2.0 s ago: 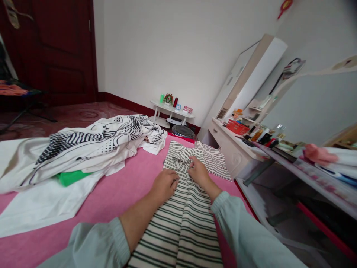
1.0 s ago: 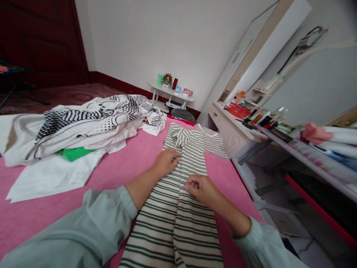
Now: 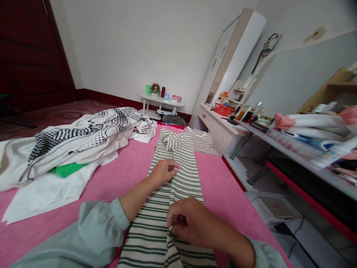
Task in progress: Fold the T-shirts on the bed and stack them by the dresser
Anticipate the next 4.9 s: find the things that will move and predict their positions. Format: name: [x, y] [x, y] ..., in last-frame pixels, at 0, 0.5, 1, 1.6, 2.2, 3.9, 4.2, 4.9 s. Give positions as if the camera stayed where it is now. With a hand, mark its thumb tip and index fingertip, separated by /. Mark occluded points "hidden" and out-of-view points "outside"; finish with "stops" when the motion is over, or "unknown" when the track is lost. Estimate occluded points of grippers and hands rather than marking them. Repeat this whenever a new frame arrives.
green-striped white T-shirt: [173, 186] [175, 176] [177, 170] [176, 169] [178, 167] [177, 167] [178, 167] [175, 168]
left hand: [175, 172]/[179, 169] [167, 162]/[170, 156] [176, 143]/[170, 138] [167, 138]/[160, 132] [178, 144]/[184, 136] [173, 145]/[171, 145] [169, 146]/[171, 144] [172, 141]/[169, 144]
right hand: [178, 230]/[169, 234] [167, 190]/[167, 192] [166, 192]/[166, 192] [167, 192]/[166, 192] [167, 191]/[168, 192] [185, 138]/[188, 140] unknown

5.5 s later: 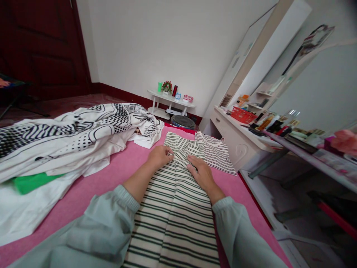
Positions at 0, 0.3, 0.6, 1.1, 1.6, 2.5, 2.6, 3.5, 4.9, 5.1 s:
green-striped white T-shirt: [178, 186] [179, 186] [183, 186] [184, 184] [184, 184] [176, 212] [177, 218] [178, 247] [177, 179] [177, 181]
left hand: [173, 157]/[172, 154] [185, 157]/[186, 155] [181, 166]/[188, 159] [181, 167]/[190, 164] [183, 166]/[189, 164] [146, 199]/[163, 195] [122, 235]/[143, 233] [134, 267]/[136, 258] [163, 155]/[164, 142] [181, 169]/[181, 155]
right hand: [188, 166]/[186, 158] [189, 164]/[185, 159] [202, 152]/[204, 145] [203, 144]/[202, 143] [201, 146]/[201, 143] outside outside outside [200, 164]/[205, 153] [191, 163]/[193, 149]

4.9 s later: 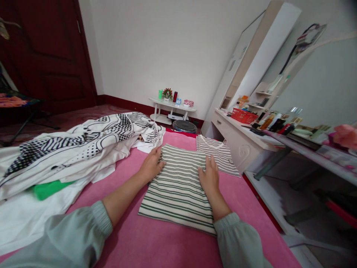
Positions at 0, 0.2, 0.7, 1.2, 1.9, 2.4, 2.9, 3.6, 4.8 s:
green-striped white T-shirt: [180, 182] [179, 184] [181, 181] [180, 186] [181, 187] [181, 188] [178, 198] [179, 194] [178, 192]
left hand: [164, 160]/[165, 147] [182, 172]/[181, 158] [179, 185]/[173, 166] [138, 227]/[147, 208] [144, 215]/[142, 217] [151, 223]/[156, 198] [136, 230]/[137, 232] [165, 161]/[167, 154] [178, 172]/[173, 158]
right hand: [201, 166]/[206, 155] [191, 165]/[193, 152] [193, 173]/[198, 163] [216, 227]/[214, 220] [213, 229]/[215, 225] [217, 229]/[219, 225] [220, 245]/[218, 248] [202, 170]/[200, 166] [190, 172]/[195, 162]

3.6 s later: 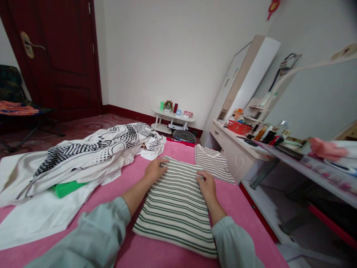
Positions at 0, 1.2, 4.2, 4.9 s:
green-striped white T-shirt: [178, 199] [177, 197] [176, 207] [177, 207]
left hand: [166, 167]/[168, 162] [177, 178]/[173, 166] [153, 191]/[153, 183] [159, 199]/[156, 198]
right hand: [199, 176]/[198, 173] [189, 178]/[193, 170] [207, 191]/[207, 181] [201, 206]/[198, 187]

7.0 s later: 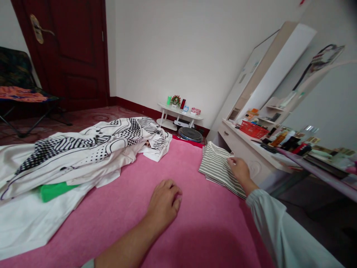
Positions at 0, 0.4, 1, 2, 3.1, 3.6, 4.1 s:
green-striped white T-shirt: [222, 168] [220, 166] [226, 166] [228, 175] stops
white T-shirt with black smiley print: [92, 147] [92, 147] [92, 147] [92, 147] [92, 147] [96, 148] [142, 179]
left hand: [179, 197]/[182, 196] [179, 198]/[182, 196] [179, 198]/[182, 197] [178, 199]/[181, 197] [99, 156]/[97, 138] [123, 167]/[130, 158] [171, 214]/[176, 198]
right hand: [228, 161]/[229, 161] [235, 188]/[232, 176] [256, 188]/[244, 179] [191, 191]/[198, 179] [186, 210]/[183, 202] [186, 209]/[184, 200] [199, 208]/[196, 196]

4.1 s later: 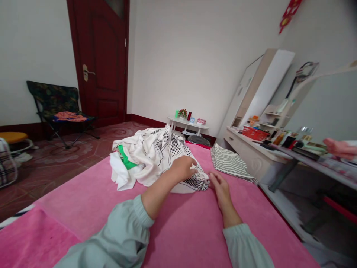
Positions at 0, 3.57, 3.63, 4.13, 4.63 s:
white T-shirt with black smiley print: [174, 160] [202, 193] [203, 192] [197, 168] [189, 196]
left hand: [196, 171]/[197, 166] [207, 223]/[212, 209] [207, 241]/[218, 223] [174, 147]/[179, 147] [172, 149]/[172, 146]
right hand: [211, 174]/[208, 172] [224, 179]/[231, 167] [224, 183]/[232, 171] [236, 170]/[237, 175] [211, 178]/[218, 187]

